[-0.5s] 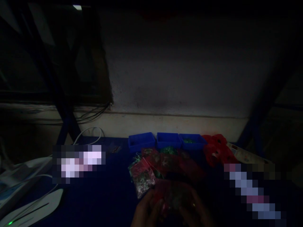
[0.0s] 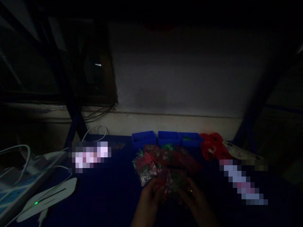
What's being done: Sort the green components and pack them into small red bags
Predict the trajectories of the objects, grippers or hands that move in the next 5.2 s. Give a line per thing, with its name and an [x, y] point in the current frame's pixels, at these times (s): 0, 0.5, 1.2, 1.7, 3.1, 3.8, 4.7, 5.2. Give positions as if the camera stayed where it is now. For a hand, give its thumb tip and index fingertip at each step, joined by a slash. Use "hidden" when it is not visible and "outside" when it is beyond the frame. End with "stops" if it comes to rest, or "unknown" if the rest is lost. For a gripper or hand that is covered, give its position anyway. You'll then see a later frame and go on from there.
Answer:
small red bag of components: [171, 183] [172, 179] [171, 179] [169, 186] [170, 191] [170, 187] [172, 183] [173, 183]
left hand: [167, 183]/[167, 186] [169, 188]/[168, 186] [173, 194]/[172, 195] [166, 186]/[167, 189] [168, 189]/[166, 182] [168, 190]/[164, 188] [169, 190]/[167, 185] [171, 192]/[167, 186]
right hand: [179, 187]/[178, 179] [179, 186]/[177, 179] [178, 188]/[173, 186] [178, 191]/[177, 199] [178, 185]/[176, 184] [179, 182]/[178, 179] [178, 185]/[176, 184] [180, 188]/[182, 171]

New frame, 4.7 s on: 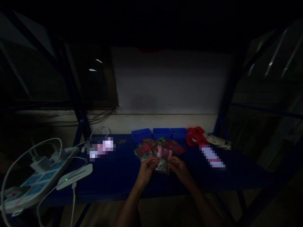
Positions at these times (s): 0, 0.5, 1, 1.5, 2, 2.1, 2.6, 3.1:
small red bag of components: [163, 160] [164, 160] [162, 158] [171, 135] [165, 130] stops
left hand: [160, 161]/[159, 160] [161, 161]/[159, 160] [159, 159]/[156, 161] [160, 164]/[162, 166] [171, 171]/[170, 170] [171, 171]/[169, 169] [168, 164]/[169, 162] [165, 156]/[167, 158]
right hand: [167, 161]/[166, 161] [168, 162]/[170, 152] [166, 160]/[165, 161] [171, 135]/[170, 134] [164, 129]/[163, 128] [165, 133]/[165, 132] [171, 148]/[171, 143] [177, 139]/[174, 139]

